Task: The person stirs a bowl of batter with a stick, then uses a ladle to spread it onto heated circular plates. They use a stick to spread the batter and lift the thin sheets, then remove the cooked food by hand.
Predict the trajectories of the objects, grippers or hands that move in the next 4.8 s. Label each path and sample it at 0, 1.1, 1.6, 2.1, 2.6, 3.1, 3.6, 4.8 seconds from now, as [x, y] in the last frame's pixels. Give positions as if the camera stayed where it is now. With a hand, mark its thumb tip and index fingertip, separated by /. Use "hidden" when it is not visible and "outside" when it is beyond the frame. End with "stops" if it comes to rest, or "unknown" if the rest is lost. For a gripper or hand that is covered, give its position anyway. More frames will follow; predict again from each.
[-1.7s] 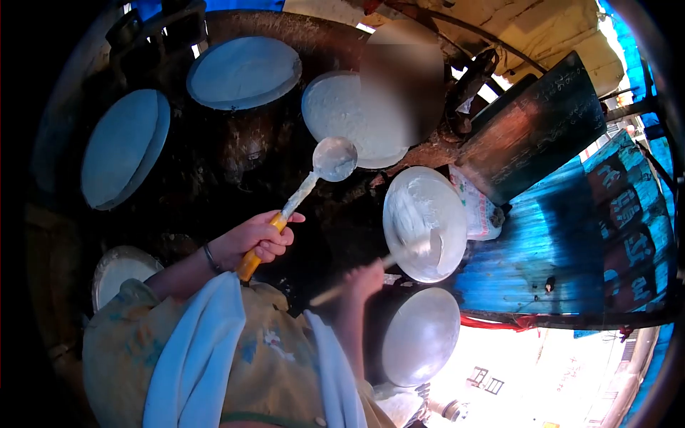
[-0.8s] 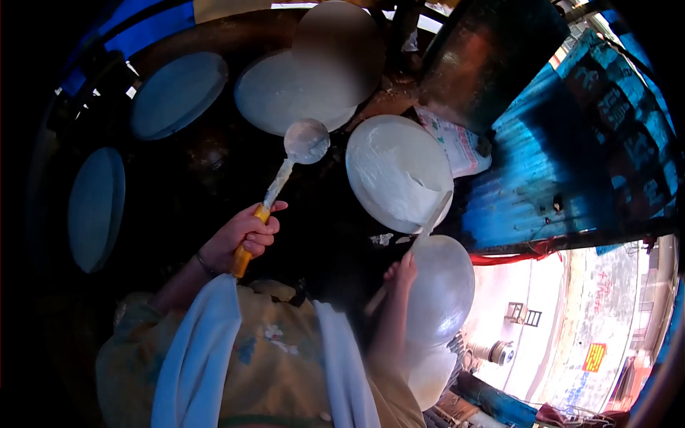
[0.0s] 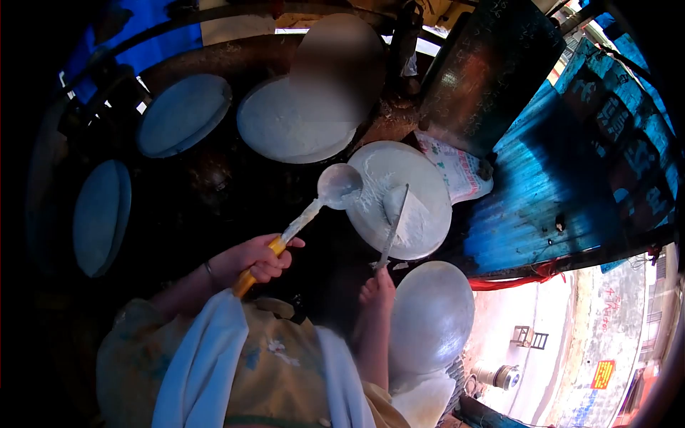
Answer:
metal ladle with yellow handle: [303, 219] [364, 207] [310, 219] [164, 327] [312, 337] [445, 363] [463, 325] [396, 297]
long flat wooden spreading stick: [384, 260] [406, 239] [364, 256] [256, 294] [355, 347] [416, 382] [428, 352] [446, 350]
left hand: [280, 260]/[299, 244] [371, 228]/[374, 226] [310, 245]/[318, 240] [183, 355]/[186, 343] [296, 371]/[308, 359] [432, 374]/[444, 362] [438, 330]/[450, 326] [370, 344]/[378, 323]
right hand: [386, 269]/[381, 265] [401, 255]/[398, 244] [362, 272]/[361, 263] [264, 321]/[264, 305] [349, 375]/[358, 366] [403, 388]/[406, 383] [422, 359]/[424, 353] [442, 355]/[441, 351]

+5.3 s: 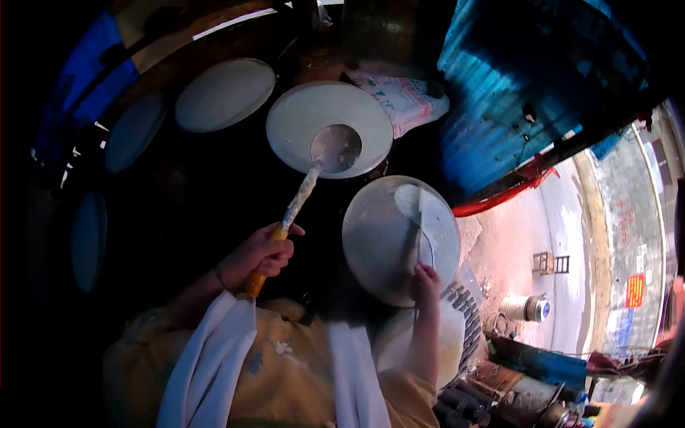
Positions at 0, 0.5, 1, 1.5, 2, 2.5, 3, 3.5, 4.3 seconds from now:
metal ladle with yellow handle: [301, 199] [295, 197] [292, 196] [304, 216] [222, 248] [199, 267] [227, 268] [256, 265] [261, 273]
long flat wooden spreading stick: [418, 257] [399, 268] [413, 272] [434, 288] [327, 235] [313, 265] [333, 290] [382, 330] [380, 297]
left hand: [289, 244]/[297, 235] [286, 258]/[293, 240] [289, 250]/[293, 235] [298, 262]/[303, 249] [224, 293]/[232, 277] [202, 309]/[212, 294] [225, 308]/[236, 294] [250, 304]/[260, 291] [254, 308]/[264, 297]
right hand: [421, 269]/[419, 268] [411, 283]/[408, 279] [423, 279]/[420, 276] [433, 300]/[430, 296] [325, 239]/[322, 234] [310, 269]/[307, 269] [332, 302]/[325, 304] [371, 336]/[364, 339] [371, 295]/[377, 289]

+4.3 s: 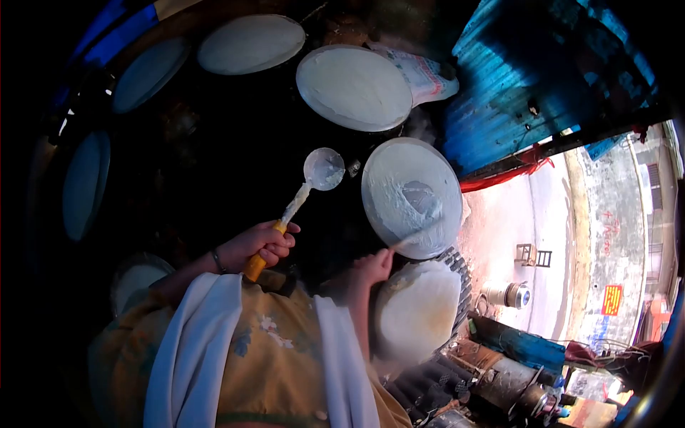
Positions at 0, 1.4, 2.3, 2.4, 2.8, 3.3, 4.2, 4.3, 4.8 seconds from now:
metal ladle with yellow handle: [296, 203] [396, 212] [428, 188] [426, 189] [433, 152] [211, 112] [53, 250] [72, 277] [119, 312]
long flat wooden spreading stick: [394, 248] [384, 229] [427, 228] [416, 228] [459, 216] [436, 258] [137, 127] [135, 133] [129, 215]
left hand: [286, 239]/[294, 231] [400, 237]/[392, 232] [421, 212]/[419, 216] [420, 213]/[419, 218] [435, 162]/[429, 163] [211, 126]/[207, 128] [65, 246]/[61, 241] [81, 271]/[77, 268] [125, 308]/[126, 313]
right hand: [386, 244]/[391, 241] [380, 256]/[376, 250] [428, 227]/[424, 230] [425, 226]/[421, 228] [448, 227]/[451, 218] [428, 242]/[429, 240] [140, 129]/[140, 136] [139, 135]/[140, 142] [131, 215]/[137, 221]

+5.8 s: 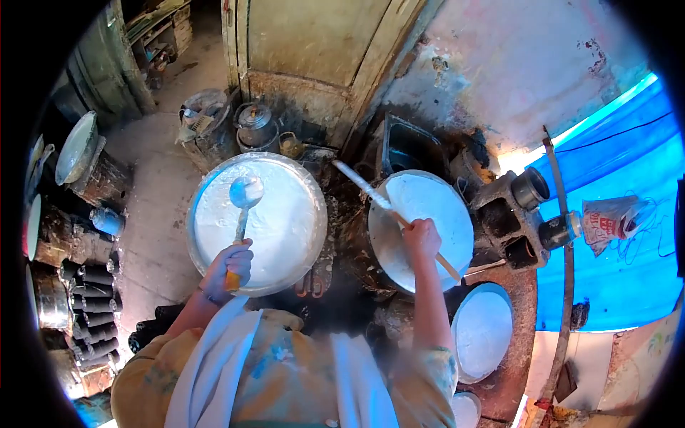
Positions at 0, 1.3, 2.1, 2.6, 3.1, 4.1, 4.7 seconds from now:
metal ladle with yellow handle: [241, 227] [358, 359] [320, 366] [269, 198] [261, 208] outside [310, 129]
long flat wooden spreading stick: [398, 218] outside outside outside [290, 250] [316, 69] [342, 197]
thin round cooked sheet: [430, 223] outside [151, 406] hidden hidden hidden hidden
left hand: [242, 244]/[246, 240] [346, 352]/[351, 368] [311, 358]/[308, 366] [277, 214]/[262, 215] [263, 220]/[260, 219] [230, 50]/[250, 37] [295, 147]/[308, 149]
right hand: [414, 227]/[415, 228] outside [167, 405]/[165, 402] outside [287, 262]/[292, 255] [306, 91]/[314, 73] [332, 222]/[346, 214]

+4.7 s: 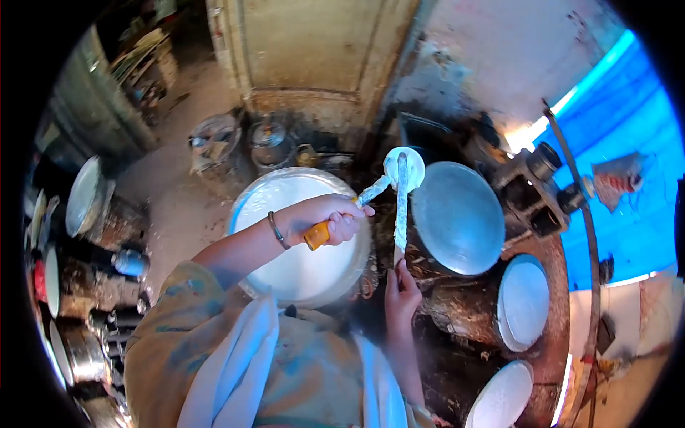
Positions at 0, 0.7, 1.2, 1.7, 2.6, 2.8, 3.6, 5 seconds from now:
metal ladle with yellow handle: [371, 193] [497, 227] [481, 183] [434, 178] [459, 180] [422, 181] [376, 182] [367, 202]
long flat wooden spreading stick: [399, 246] [473, 269] [470, 252] [467, 223] [468, 225] [477, 230] [488, 224] [473, 245]
left hand: [360, 214]/[371, 213] [473, 239]/[485, 231] [464, 197]/[472, 189] [426, 204]/[426, 191] [454, 218]/[455, 208] [423, 219]/[425, 210] [381, 228]/[380, 208] [363, 236]/[372, 220]
right hand: [393, 272]/[404, 262] [468, 278]/[467, 274] [472, 251]/[469, 249] [471, 229]/[471, 229] [474, 234]/[472, 233] [482, 241]/[479, 239] [487, 232]/[484, 233] [479, 259]/[476, 259]

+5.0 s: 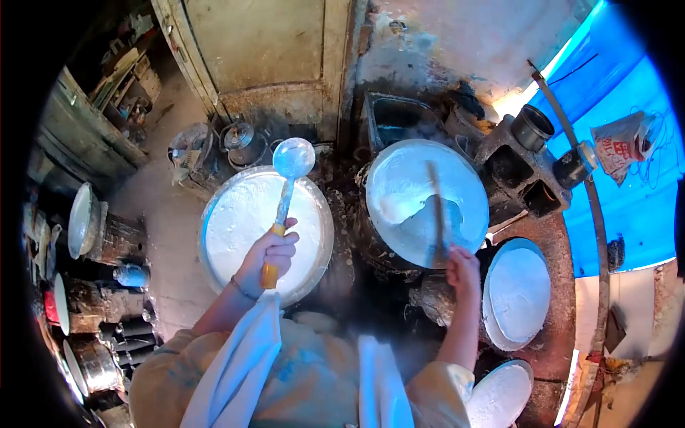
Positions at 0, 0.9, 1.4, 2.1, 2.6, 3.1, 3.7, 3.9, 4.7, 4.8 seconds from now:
metal ladle with yellow handle: [285, 203] [229, 223] [248, 218] [274, 222] [283, 226] [383, 211] [385, 229] [383, 198] [267, 224] [266, 217]
long flat wooden spreading stick: [442, 235] [357, 259] [400, 299] [456, 264] [438, 273] [424, 265] [404, 257] [435, 247] [404, 257] [435, 278]
left hand: [282, 241]/[294, 222] [230, 253]/[242, 237] [245, 251]/[258, 235] [270, 254]/[282, 240] [274, 267]/[289, 250] [351, 252]/[376, 239] [383, 254]/[384, 254] [388, 225]/[398, 224] [263, 245]/[272, 239] [262, 237]/[270, 232]
right hand: [450, 252]/[448, 251] [359, 269]/[355, 274] [395, 306]/[387, 310] [453, 269]/[446, 269] [432, 269]/[423, 270] [429, 272]/[422, 281] [404, 269]/[399, 256] [424, 262]/[434, 249] [409, 271]/[411, 265] [423, 279]/[419, 276]

